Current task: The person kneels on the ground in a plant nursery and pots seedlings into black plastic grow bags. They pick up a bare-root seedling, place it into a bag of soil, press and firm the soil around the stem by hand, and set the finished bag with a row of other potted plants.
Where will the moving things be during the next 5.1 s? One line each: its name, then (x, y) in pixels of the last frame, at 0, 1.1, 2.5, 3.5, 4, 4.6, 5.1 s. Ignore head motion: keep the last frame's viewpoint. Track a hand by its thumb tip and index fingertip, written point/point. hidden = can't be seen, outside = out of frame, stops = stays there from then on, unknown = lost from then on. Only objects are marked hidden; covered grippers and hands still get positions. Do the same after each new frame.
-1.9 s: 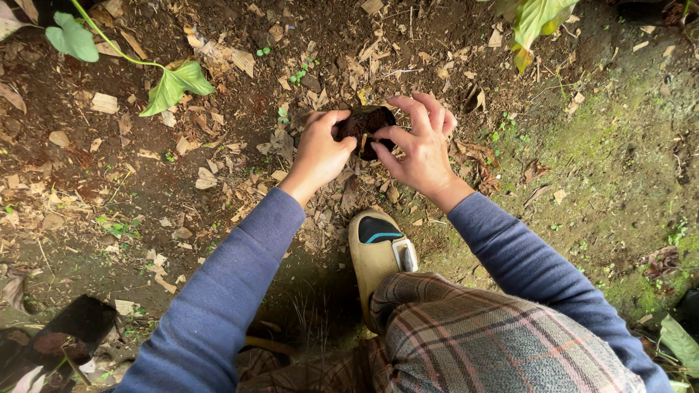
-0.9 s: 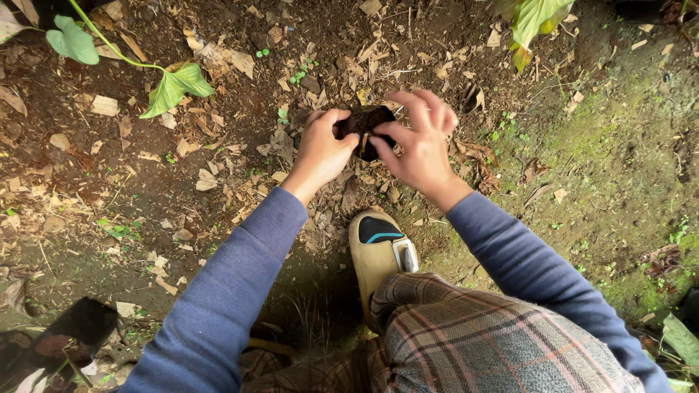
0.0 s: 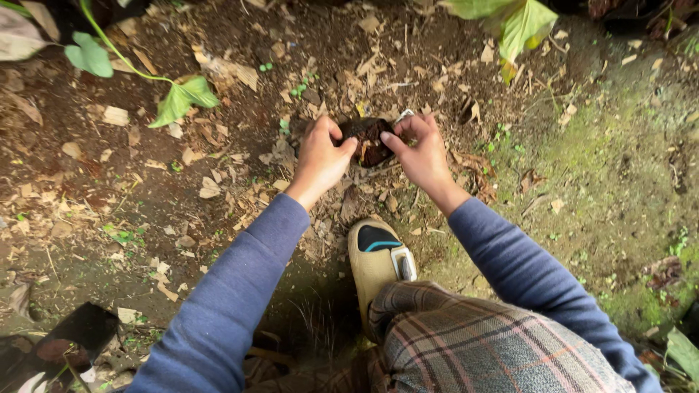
black grow bag with leafless cutting: (368, 142) (386, 149) (143, 277) hidden hidden hidden hidden
black grow bag with broad green leaf seedling: hidden hidden hidden hidden hidden outside (683, 6)
left hand: (353, 141)/(338, 140) (365, 137)/(355, 147) (158, 288)/(162, 288) (450, 154)/(445, 150) (635, 169)/(621, 162) (647, 85)/(630, 79) (595, 80)/(583, 74)
right hand: (386, 137)/(399, 136) (424, 109)/(426, 98) (213, 196)/(209, 200) (398, 160)/(389, 143) (567, 146)/(563, 130) outside/(671, 33) (682, 16)/(677, 19)

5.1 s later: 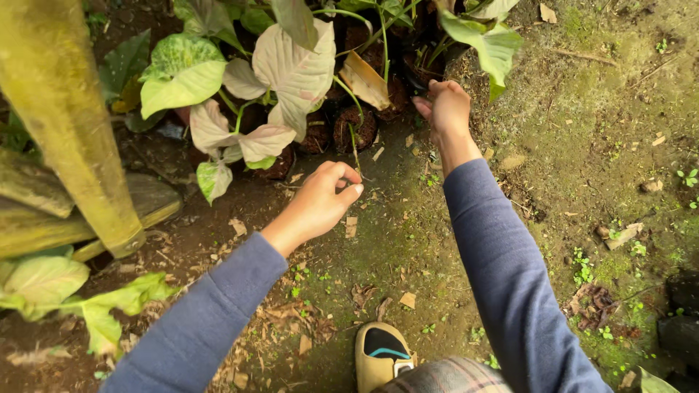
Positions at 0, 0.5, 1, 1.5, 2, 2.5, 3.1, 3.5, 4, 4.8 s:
black grow bag with broad green leaf seedling: (424, 72) (432, 152) (373, 235) (369, 240) (364, 240) (363, 239) (366, 239) (373, 239) (378, 253) (342, 251)
left hand: (359, 189)/(355, 183) (366, 190)/(365, 182) (365, 221)/(356, 212) (366, 230)/(360, 213) (357, 232)/(354, 216) (348, 235)/(352, 215) (346, 235)/(345, 216) (357, 235)/(361, 212) (361, 248)/(372, 229) (322, 212)/(335, 200)
right hand: (434, 75)/(431, 80) (460, 163)/(456, 166) (400, 240)/(402, 224) (399, 240)/(407, 223) (383, 240)/(395, 223) (424, 222)/(438, 200) (386, 244)/(387, 230) (391, 249)/(385, 226) (393, 263)/(397, 244) (362, 262)/(365, 240)

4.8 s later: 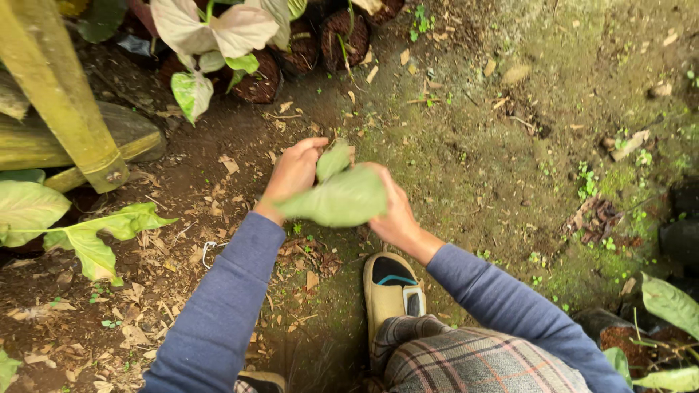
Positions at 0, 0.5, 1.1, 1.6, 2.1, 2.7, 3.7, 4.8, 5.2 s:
black grow bag with long-stemmed lobed seedling: hidden outside outside outside outside (464, 20) (426, 155) stops
tan dried leaf: hidden outside outside (504, 37) stops
crumpled brown withered leaf: hidden hidden hidden hidden hidden outside hidden (553, 122) (554, 115)
left hand: (314, 151)/(326, 139) (311, 155)/(316, 144) (317, 137)/(315, 120) (326, 138)/(325, 123) (325, 138)/(323, 125) (326, 119)/(325, 101) (412, 166)/(396, 150) (404, 158)/(393, 147) (396, 211)/(391, 193)
right hand: (359, 198)/(361, 174) (384, 45)/(389, 47) outside (420, 17)/(429, 22) outside/(407, 7) (495, 49)/(493, 58) (465, 149)/(460, 143) (594, 129)/(587, 129) (497, 158)/(507, 169)

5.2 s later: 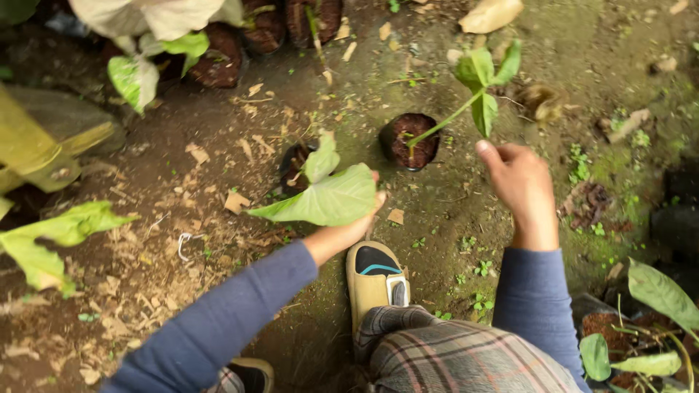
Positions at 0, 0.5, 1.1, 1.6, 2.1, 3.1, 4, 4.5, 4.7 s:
black grow bag with broad green leaf seedling: (300, 170) (304, 163) (316, 157) (250, 188) (235, 197) stops
black grow bag with long-stemmed lobed seedling: (410, 141) (418, 135) (390, 132) (329, 169) (316, 169) (293, 192) stops
black grow bag with pale-leaved seedling: outside outside outside outside outside outside (417, 127) (413, 136) (412, 139)
left hand: (379, 197)/(375, 178) (309, 172)/(291, 177) (306, 161)/(295, 158) (247, 165)/(237, 162) (293, 138)/(294, 135) (316, 157)/(312, 129) (401, 149)/(393, 118) (391, 158)/(396, 141) (404, 157)/(399, 145)
right hand: (484, 141)/(495, 152) (440, 143)/(443, 151) (422, 136)/(422, 143) (367, 159)/(370, 167) (344, 187)/(348, 193) outside (456, 121)/(447, 121) (426, 158)/(442, 141) (419, 156)/(437, 141)

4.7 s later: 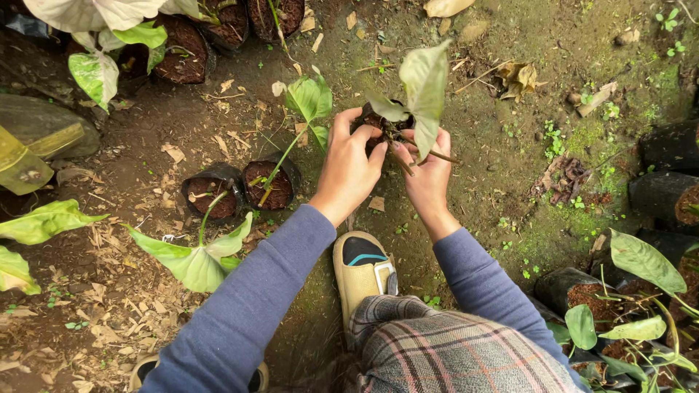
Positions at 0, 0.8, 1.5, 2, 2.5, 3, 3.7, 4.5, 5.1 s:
left hand: (382, 146)/(375, 135) (379, 145)/(376, 139) (375, 153)/(374, 130) (372, 153)/(373, 131) (373, 151)/(374, 129) (372, 151)/(374, 130) (373, 146)/(381, 127) (373, 139)/(375, 121) (367, 138)/(374, 116)
right hand: (397, 145)/(415, 129) (397, 145)/(406, 138) (402, 146)/(408, 135) (436, 141)/(435, 135) (395, 148)/(404, 136) (399, 130)/(405, 121) (398, 117)/(405, 103) (406, 143)/(409, 129) (402, 135)/(401, 123)

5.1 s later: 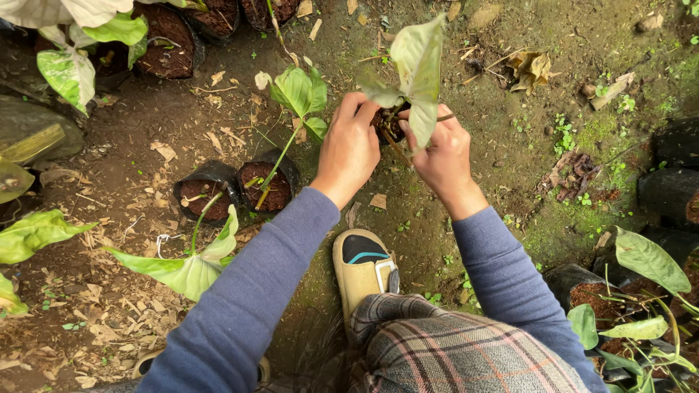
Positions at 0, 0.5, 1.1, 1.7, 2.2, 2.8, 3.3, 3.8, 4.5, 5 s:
black grow bag with pale-leaved seedling: (393, 120) (393, 121) (400, 118) (380, 118) (307, 131) stops
black grow bag with small yellowish seedling: hidden hidden hidden hidden hidden outside outside (458, 25) (409, 120) (396, 104)
left hand: (368, 130)/(377, 106) (371, 138)/(380, 109) (383, 142)/(379, 106) (293, 119)/(268, 72) (265, 97)/(231, 46) (249, 72)/(218, 29) (271, 95)/(248, 61) (398, 139)/(400, 97) (431, 215)/(445, 197) (386, 152)/(397, 119)
right hand: (406, 126)/(405, 114) (401, 136)/(401, 111) (409, 128)/(422, 108) (421, 122)/(418, 118) (336, 120)/(345, 115) outside outside (480, 58)/(483, 50) (440, 144)/(449, 126) (417, 121)/(426, 123)

